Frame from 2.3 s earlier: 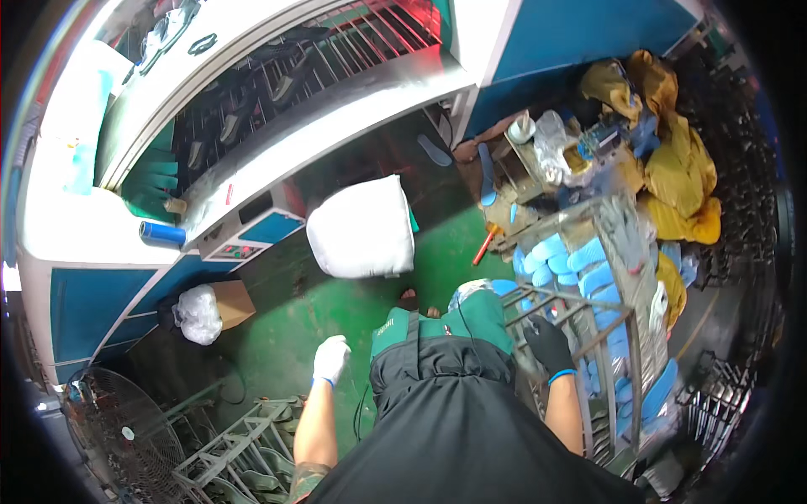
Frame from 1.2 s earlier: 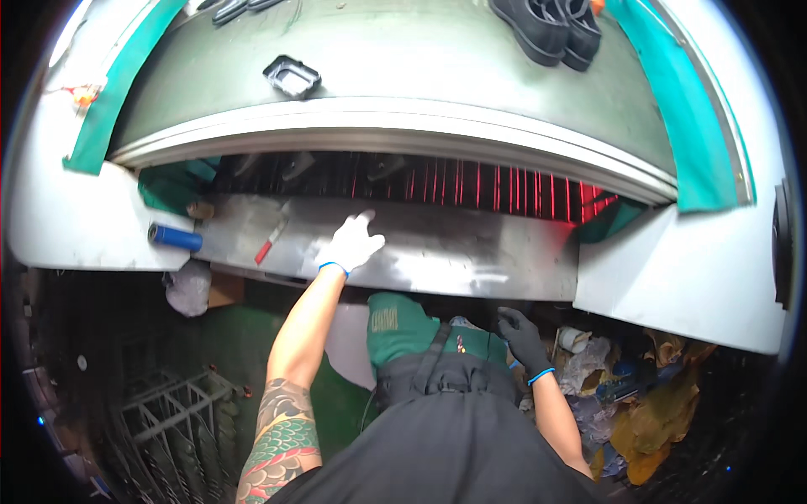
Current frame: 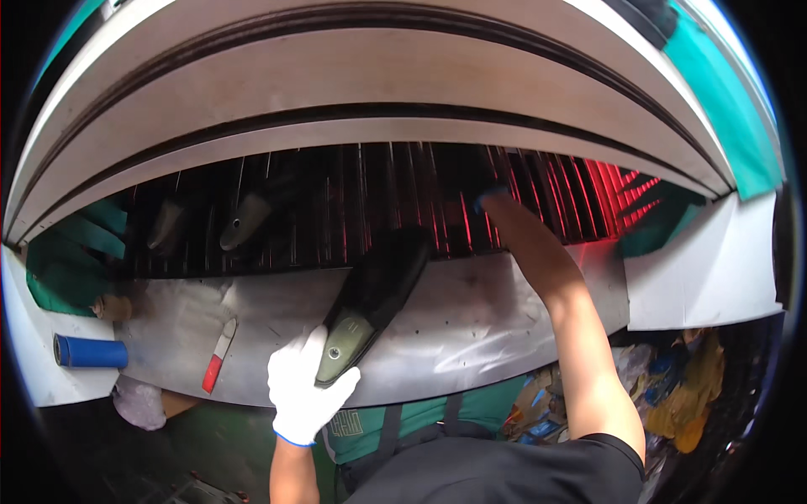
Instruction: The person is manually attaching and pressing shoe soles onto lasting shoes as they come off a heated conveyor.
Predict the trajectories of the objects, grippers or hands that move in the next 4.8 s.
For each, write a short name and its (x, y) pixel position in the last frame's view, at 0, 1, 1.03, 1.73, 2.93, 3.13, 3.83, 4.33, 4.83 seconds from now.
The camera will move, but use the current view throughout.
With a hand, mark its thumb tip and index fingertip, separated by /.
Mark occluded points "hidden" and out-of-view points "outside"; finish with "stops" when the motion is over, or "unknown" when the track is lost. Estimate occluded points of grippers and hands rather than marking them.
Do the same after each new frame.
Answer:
black leather shoe on green last: (372, 302) (362, 308) (364, 305) (299, 388) (373, 403) (372, 406) (370, 409) (331, 402) (332, 394)
black rubber sole: hidden (478, 202) (480, 213) (401, 318) (367, 329) (367, 331) (365, 336) (345, 357) (365, 362)
black rubber sole: hidden (523, 240) (524, 252) (506, 281) stops
left hand: (358, 378)/(322, 328) (358, 367)/(316, 318) (359, 366)/(317, 315) (288, 419)/(323, 384) (378, 431)/(316, 396) (377, 431)/(307, 393) (379, 434)/(304, 397) (377, 470)/(327, 405) (377, 452)/(310, 393)
right hand: (447, 159)/(442, 135) (530, 266)/(519, 246) (530, 281)/(523, 262) (409, 300)/(406, 282) (424, 430)/(385, 331) (422, 430)/(382, 339) (422, 434)/(373, 341) (373, 443)/(335, 309) (369, 442)/(361, 324)

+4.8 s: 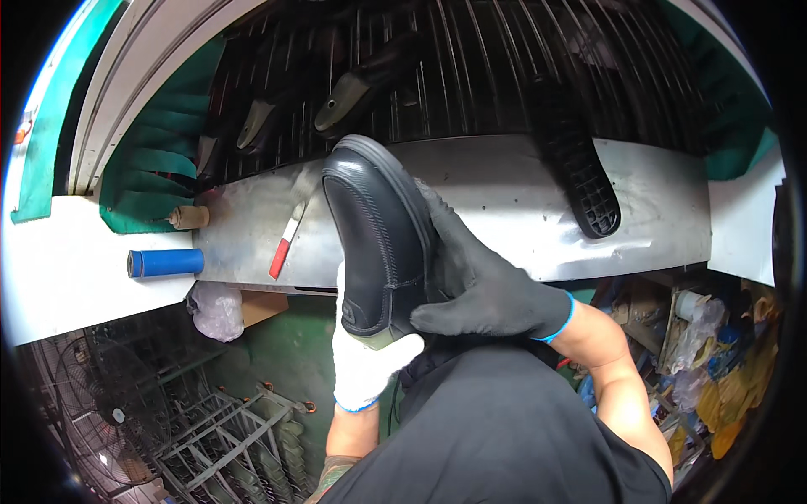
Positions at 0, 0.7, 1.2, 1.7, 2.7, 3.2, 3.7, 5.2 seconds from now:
black leather shoe on green last: (376, 252) (433, 272) (414, 272) (400, 260) (428, 216) (409, 227) (323, 265) (414, 263)
black rubber sole: (419, 227) (415, 252) (388, 237) (352, 222) (339, 227) (340, 236) (293, 256) (360, 243)
left hand: (422, 337)/(363, 265) (406, 310)/(388, 267) (389, 265)/(357, 214) (378, 301)/(300, 256) (264, 225)/(286, 154) (303, 241)/(310, 155) (282, 278)/(316, 212) (304, 249)/(349, 195)
right hand: (407, 311)/(415, 184) (437, 307)/(432, 219) (412, 327)/(423, 215) (475, 261)/(458, 221) (430, 260)/(422, 130) (419, 278)/(414, 151) (377, 310)/(360, 203) (495, 327)/(471, 229)

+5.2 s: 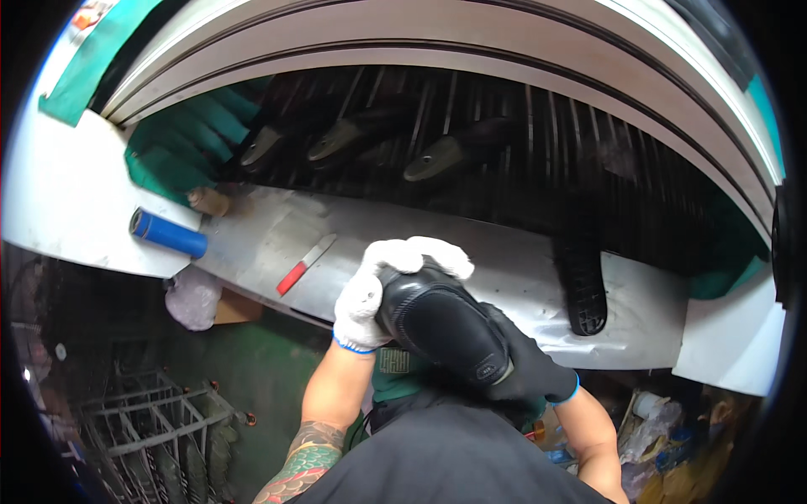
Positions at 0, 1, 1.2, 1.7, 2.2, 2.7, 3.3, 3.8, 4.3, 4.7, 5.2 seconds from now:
black leather shoe on green last: (448, 328) hidden hidden (578, 121) stops
black leather shoe on green last: (454, 151) (454, 151) (454, 151) (448, 136) (347, 279) (378, 325) (425, 330) (423, 333) (404, 311) (403, 303) (442, 319)
black rubber sole: hidden hidden hidden (509, 246) (483, 256) (433, 269) (430, 272) (428, 273) (421, 282) (426, 289) (420, 291)
left hand: (364, 293)/(415, 258) (408, 312)/(414, 301) (405, 301)/(406, 286) (442, 174)/(442, 146) (344, 312)/(384, 288) (405, 381)/(338, 325) (418, 381)/(366, 324) (415, 379)/(361, 324) (413, 405)/(377, 322) (416, 389)/(386, 315) (383, 359)/(379, 337)
right hand: (481, 393)/(481, 305) (515, 104)/(517, 77) (510, 103)/(512, 77) (495, 333)/(498, 296) (497, 184)/(495, 172) (450, 309)/(443, 214) (460, 357)/(443, 262) (456, 355)/(436, 261) (418, 347)/(423, 208) (428, 360)/(436, 244) (429, 350)/(437, 270)

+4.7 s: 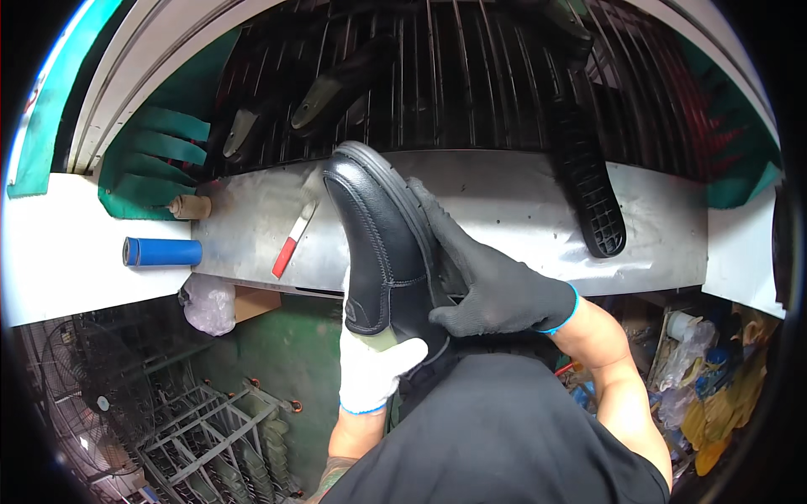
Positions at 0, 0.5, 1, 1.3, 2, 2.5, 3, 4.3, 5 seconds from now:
black leather shoe on green last: (382, 255) (439, 261) (436, 274) (424, 272) (463, 199) (419, 210) (410, 222) (442, 261) (404, 293)
black rubber sole: (422, 233) (417, 236) (412, 248) (398, 236) (422, 204) (335, 225) (340, 231) (418, 265) (354, 266)
left hand: (426, 347)/(382, 270) (386, 320)/(373, 297) (413, 323)/(385, 249) (412, 289)/(355, 220) (428, 286)/(382, 230) (261, 239)/(268, 159) (297, 233)/(298, 152) (426, 317)/(407, 322) (311, 292)/(365, 224)
right hand: (432, 312)/(414, 181) (433, 300)/(428, 211) (442, 307)/(418, 225) (425, 317)/(414, 222) (469, 178)/(455, 144) (420, 267)/(391, 133) (416, 268)/(405, 153) (471, 337)/(446, 278) (478, 344)/(461, 256)

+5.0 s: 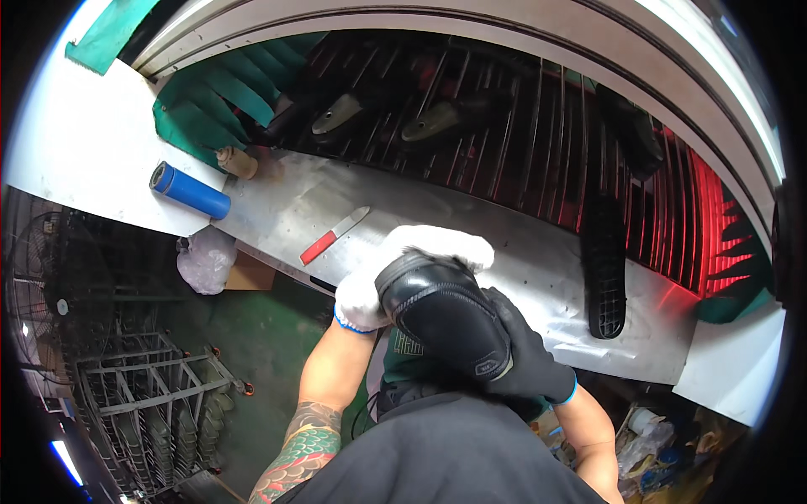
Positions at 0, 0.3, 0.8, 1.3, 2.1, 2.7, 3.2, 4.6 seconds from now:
black leather shoe on green last: (448, 318) (475, 293) (463, 304) (459, 304) hidden hidden (616, 122) (616, 122)
black leather shoe on green last: (451, 117) (451, 117) (451, 117) (451, 117) (451, 117) (451, 117) (467, 108) (467, 295)
black rubber sole: (391, 280) (433, 287) (428, 298) (415, 297) hidden hidden hidden hidden
black rubber sole: hidden hidden hidden hidden hidden hidden (576, 231) (489, 228)
left hand: (385, 290)/(447, 247) (386, 202)/(396, 180) (427, 318)/(428, 290) (407, 314)/(417, 302) (428, 283)/(428, 286) (430, 288)/(428, 290) (443, 155)/(444, 115) (429, 356)/(384, 295)
right hand: (476, 383)/(491, 301) (475, 385)/(477, 303) (461, 370)/(447, 322) (443, 370)/(439, 325) (577, 214)/(577, 202) (556, 100)/(563, 92) (570, 288)/(569, 265) (494, 308)/(500, 191)

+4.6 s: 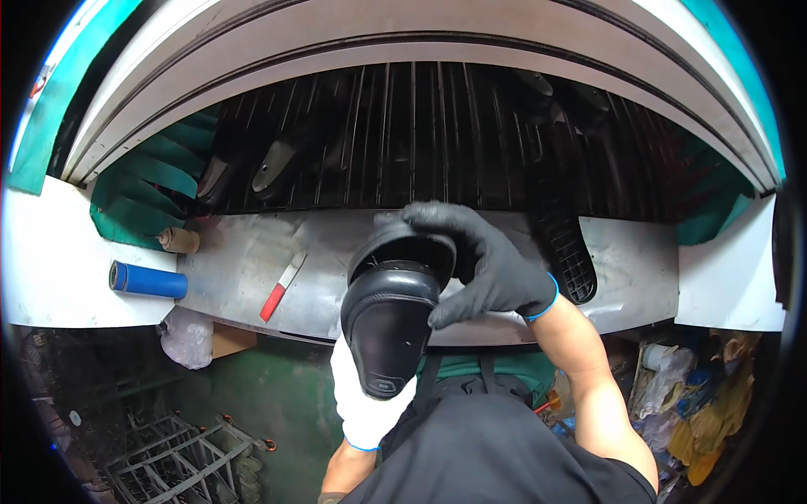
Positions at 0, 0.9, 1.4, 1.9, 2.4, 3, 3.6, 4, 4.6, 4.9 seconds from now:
black leather shoe on green last: (388, 328) (392, 332) (367, 326) (417, 302) (423, 327) (392, 329) (429, 271) (408, 286) (403, 288) (363, 296)
black rubber sole: (401, 249) (395, 265) (387, 286) (387, 290) (401, 302) (337, 290) (374, 275) (333, 290) (341, 286) (326, 293)
left hand: (405, 374)/(340, 332) (407, 377)/(343, 333) (400, 399)/(365, 327) (387, 384)/(365, 354) (400, 353)/(379, 303) (390, 339)/(319, 278) (396, 330)/(340, 246) (276, 293)/(285, 212) (307, 286)/(313, 199) (294, 285)/(320, 183)
right hand: (431, 326)/(402, 208) (431, 348)/(386, 234) (411, 360)/(382, 241) (406, 354)/(408, 261) (428, 362)/(408, 286) (427, 309)/(404, 291) (423, 292)/(423, 195) (411, 331)/(390, 216) (412, 319)/(409, 219) (379, 335)/(379, 236)

